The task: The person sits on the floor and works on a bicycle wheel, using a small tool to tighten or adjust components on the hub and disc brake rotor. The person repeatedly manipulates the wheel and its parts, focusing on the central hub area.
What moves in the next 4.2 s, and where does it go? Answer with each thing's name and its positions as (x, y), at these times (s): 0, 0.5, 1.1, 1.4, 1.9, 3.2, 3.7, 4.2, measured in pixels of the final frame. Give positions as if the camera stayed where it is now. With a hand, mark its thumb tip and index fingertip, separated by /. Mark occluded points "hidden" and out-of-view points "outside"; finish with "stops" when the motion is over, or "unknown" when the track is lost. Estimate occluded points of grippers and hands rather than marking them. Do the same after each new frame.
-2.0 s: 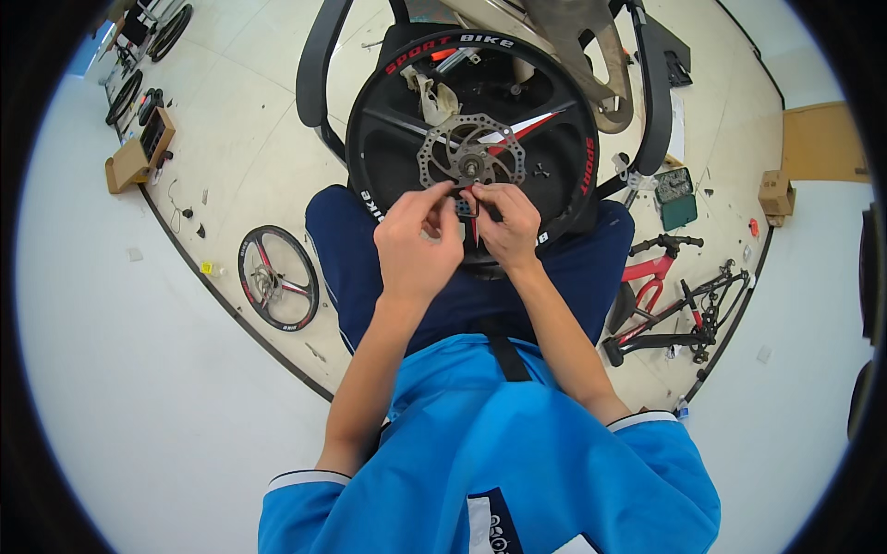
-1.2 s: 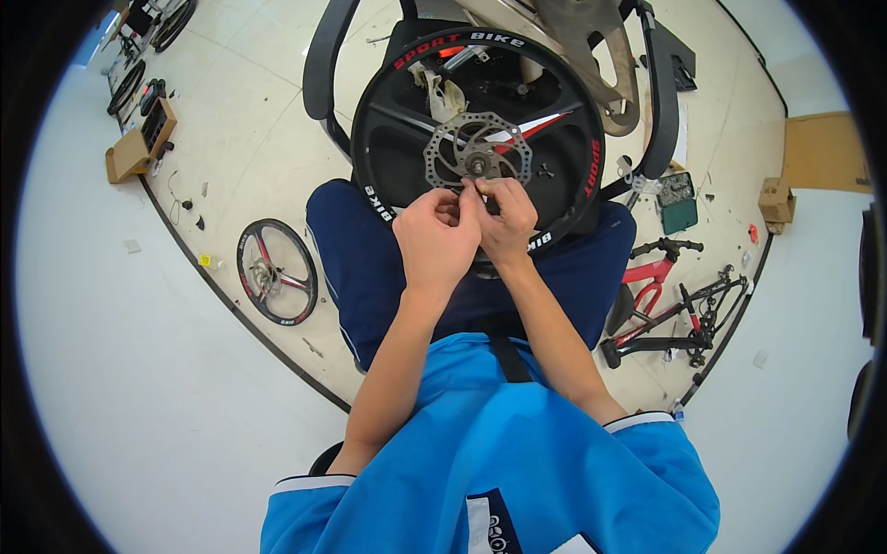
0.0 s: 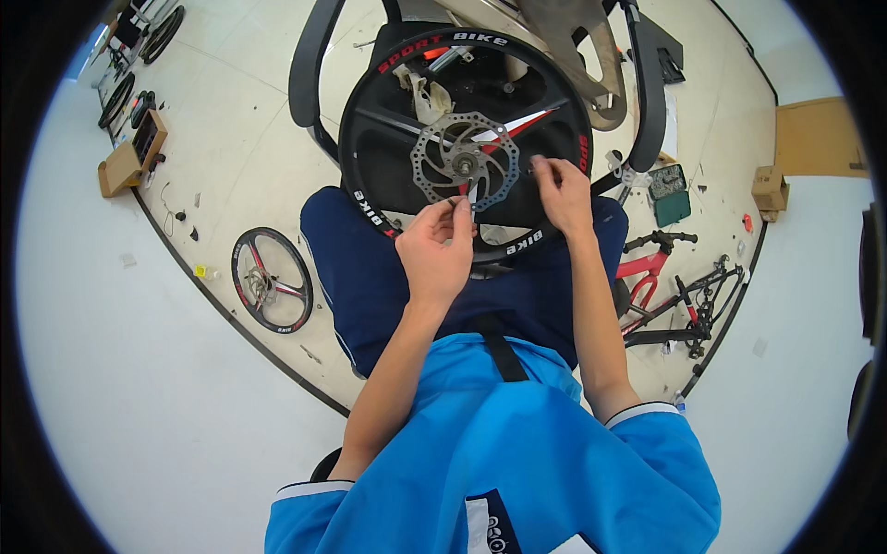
black L-shaped hex key: (455, 204) (453, 210) (455, 207) (461, 202) (461, 195) (460, 192) (465, 190) (473, 191)
small black rotor bolt: (535, 166) (536, 171) (479, 170) (476, 169) (471, 172) (475, 169) (475, 172) hidden
left hand: (463, 205)/(465, 200) (463, 211)/(465, 206) (459, 210)/(465, 204) (465, 206)/(469, 202) (466, 199)/(472, 195) (467, 193)/(469, 195) (471, 195)/(471, 193) (490, 217)/(491, 195)
right hand: (528, 169)/(538, 165) (543, 177)/(543, 169) (488, 176)/(490, 165) (486, 175)/(488, 165) (483, 176)/(487, 165) (488, 178)/(486, 164) (489, 178)/(488, 166) (487, 193)/(480, 173)

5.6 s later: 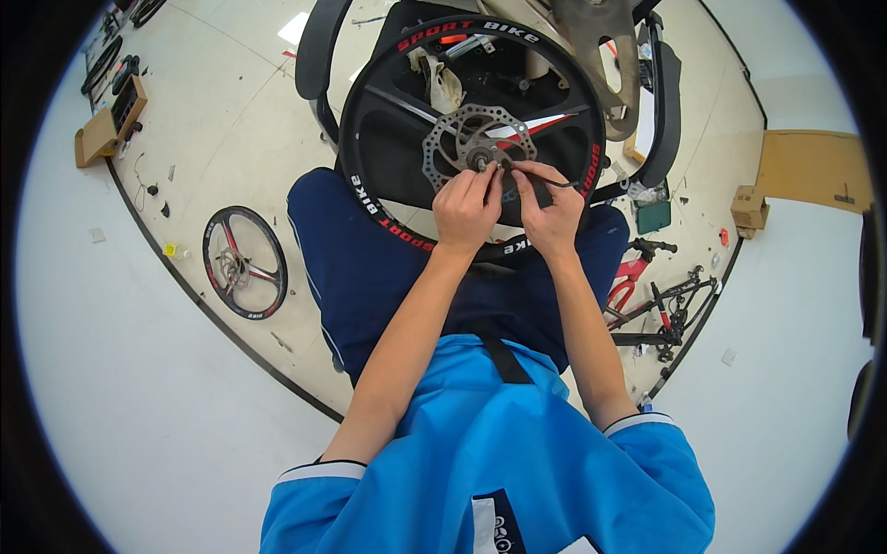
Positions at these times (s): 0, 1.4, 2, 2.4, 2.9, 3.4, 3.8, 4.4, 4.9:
black L-shaped hex key: (543, 177) (523, 196) (532, 189) (555, 182) (555, 182) (543, 165) (528, 177) (518, 196) (524, 184)
right hand: (518, 174)/(521, 163) (504, 182)/(505, 162) (510, 181)/(515, 167) (529, 178)/(532, 170) (531, 178)/(534, 166) (519, 163)/(521, 150) (506, 173)/(510, 160) (499, 187)/(503, 170) (503, 180)/(507, 165)

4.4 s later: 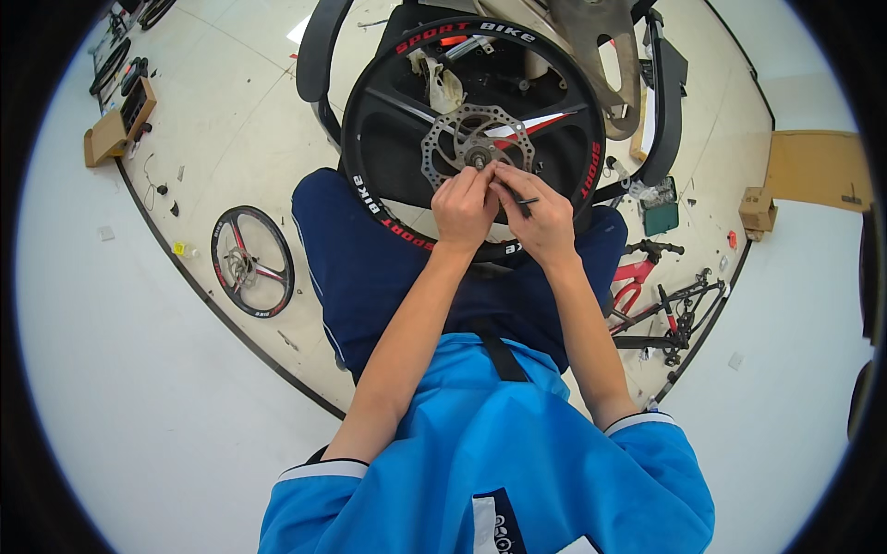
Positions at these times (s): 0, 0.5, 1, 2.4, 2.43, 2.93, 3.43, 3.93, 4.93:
black L-shaped hex key: (516, 195) (522, 183) (519, 186) (529, 176) (536, 175) (537, 169) (504, 178) (509, 181) (496, 183)
right hand: (497, 187)/(501, 169) (501, 179)/(504, 164) (500, 177)/(508, 169) (512, 169)/(520, 158) (516, 167)/(525, 156) (518, 164)/(520, 157) (499, 182)/(499, 171) (505, 192)/(495, 170) (499, 195)/(494, 176)

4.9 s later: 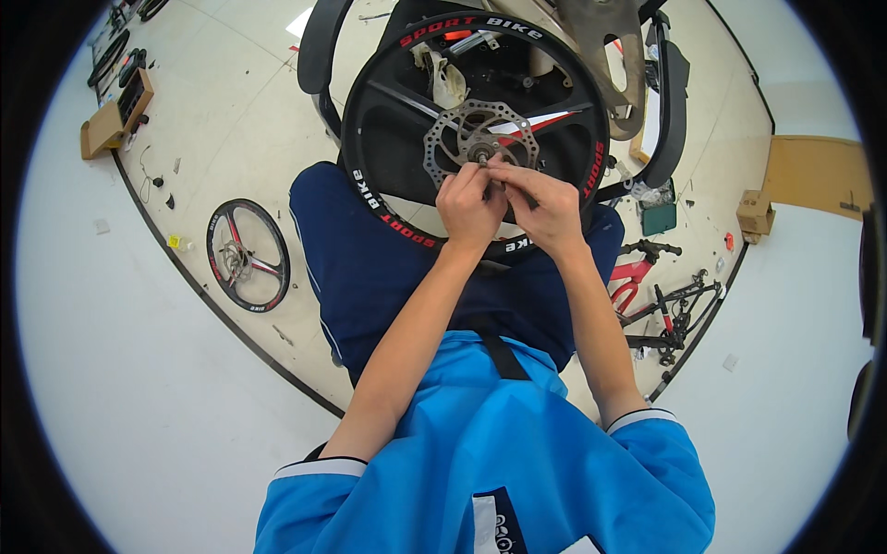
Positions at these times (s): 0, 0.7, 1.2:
right hand: (501, 193)/(497, 174) (507, 183)/(514, 161) (502, 193)/(491, 170)

